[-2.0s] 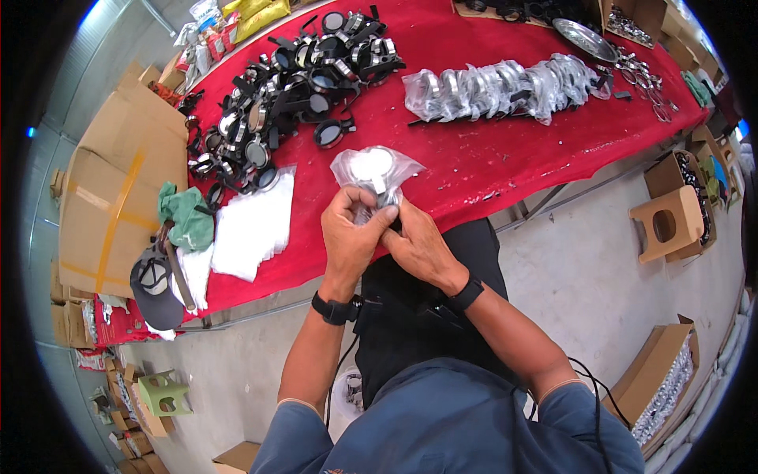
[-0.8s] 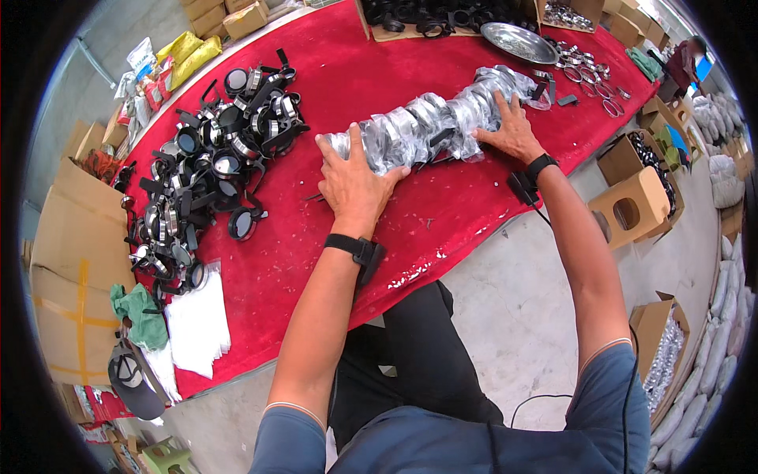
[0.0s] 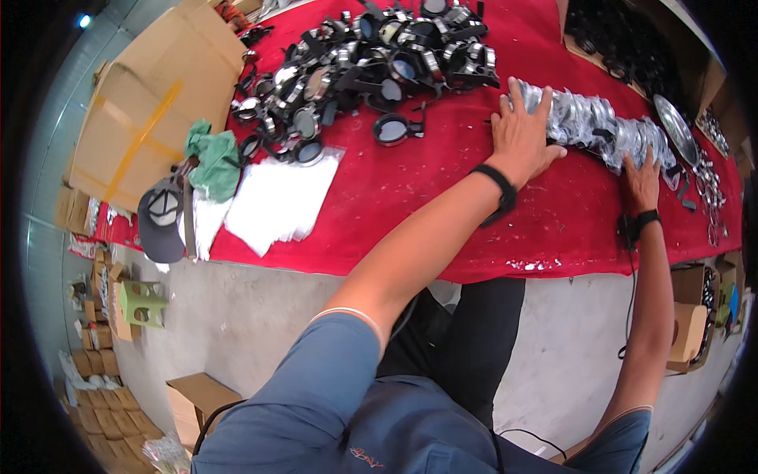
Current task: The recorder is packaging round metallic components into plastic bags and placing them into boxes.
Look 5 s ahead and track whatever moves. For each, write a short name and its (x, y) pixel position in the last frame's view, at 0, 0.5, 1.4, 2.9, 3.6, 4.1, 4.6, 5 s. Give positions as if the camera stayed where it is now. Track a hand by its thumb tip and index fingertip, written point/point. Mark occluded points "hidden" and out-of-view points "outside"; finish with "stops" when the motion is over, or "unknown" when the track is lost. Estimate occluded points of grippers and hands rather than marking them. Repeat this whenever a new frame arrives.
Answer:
bagged round metal strainer: (522, 97) (501, 100) stops
row of bagged metal strainers: (592, 124) (578, 120) stops
round metal strainer with black handle: (392, 129) (380, 139) (374, 288) (392, 191) (449, 215) (444, 206) (412, 275) (422, 251)
clear plastic bag: hidden hidden (254, 218) (364, 269) (339, 277) (370, 261) (382, 251) (416, 247)
left hand: (560, 152)/(544, 88) (383, 149)/(377, 143) (259, 219)/(256, 213) (294, 231)/(353, 253) (347, 270)/(336, 254) (349, 243)/(349, 244) (400, 261)/(401, 244) (410, 273)/(420, 255)
right hand: (622, 159)/(644, 143) (414, 206)/(402, 183) (393, 326)/(408, 324) (397, 245)/(389, 225) (409, 258)/(419, 242) (413, 254)/(422, 245) (419, 303)/(419, 320) (417, 291)/(425, 291)

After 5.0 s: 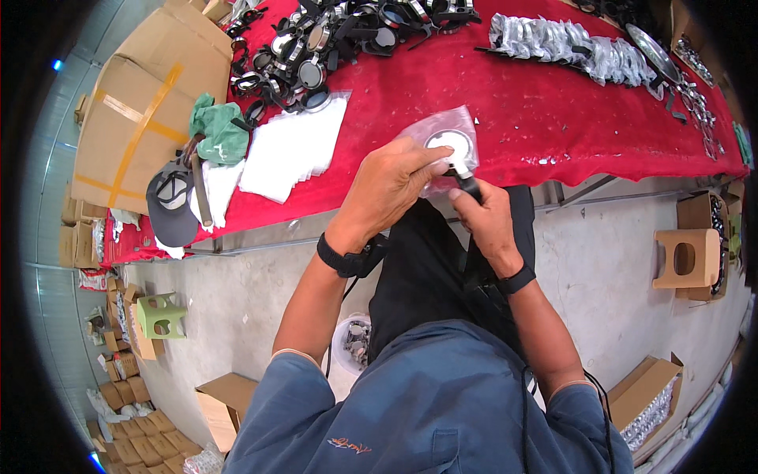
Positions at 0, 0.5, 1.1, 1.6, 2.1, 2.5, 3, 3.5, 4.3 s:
round metal strainer with black handle: (449, 150) (471, 127) (519, 97) (591, 85) (597, 87) stops
clear plastic bag: (443, 142) (460, 140) (509, 108) (586, 98) (597, 102) stops
round metal strainer with black handle: hidden hidden hidden hidden hidden hidden (382, 39) (388, 50) (401, 61)
left hand: (441, 167)/(447, 151) (457, 190)/(456, 177) (517, 154)/(505, 143) (582, 117)/(581, 104) (438, 61)/(444, 21) (370, 76)/(373, 53) (382, 67)/(390, 52) (368, 50)/(371, 37) (311, 21)/(317, 18)
right hand: (449, 196)/(456, 200) (448, 183)/(450, 173) (485, 173)/(490, 160) (507, 221)/(510, 211) (511, 219)/(515, 211) (500, 215)/(502, 209) (504, 217)/(507, 210) stops

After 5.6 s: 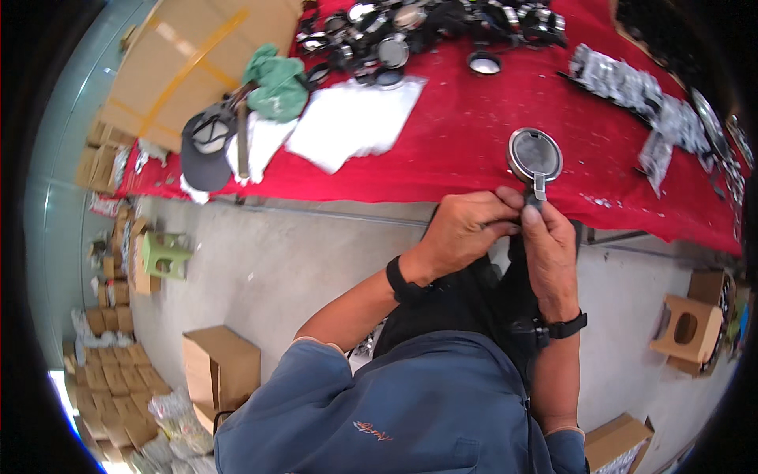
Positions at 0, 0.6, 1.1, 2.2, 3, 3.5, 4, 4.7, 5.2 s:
round metal strainer with black handle: (534, 155) (541, 181) (471, 96) (557, 111) (576, 119) (559, 119) (539, 120) (570, 167) (511, 183)
clear plastic bag: hidden (338, 124) (401, 114) (501, 136) (522, 147) (500, 151) (503, 151) (511, 159) (529, 184)
clear plastic bag: hidden hidden (395, 111) (486, 132) (411, 83) (399, 99) stops
left hand: (509, 230)/(514, 215) (321, 122)/(314, 124) (386, 128)/(382, 125) (426, 146)/(423, 139) (370, 90)/(373, 86) (396, 72)/(395, 68) (492, 156)/(489, 143) (499, 137)/(491, 139) (521, 165)/(516, 163)
right hand: (527, 207)/(508, 192) (545, 230)/(524, 227) (440, 139)/(444, 127) (533, 143)/(539, 139) (559, 144)/(563, 146) (533, 135)/(538, 140) (510, 142)/(514, 146) (583, 208)/(570, 223) (496, 219)/(508, 220)

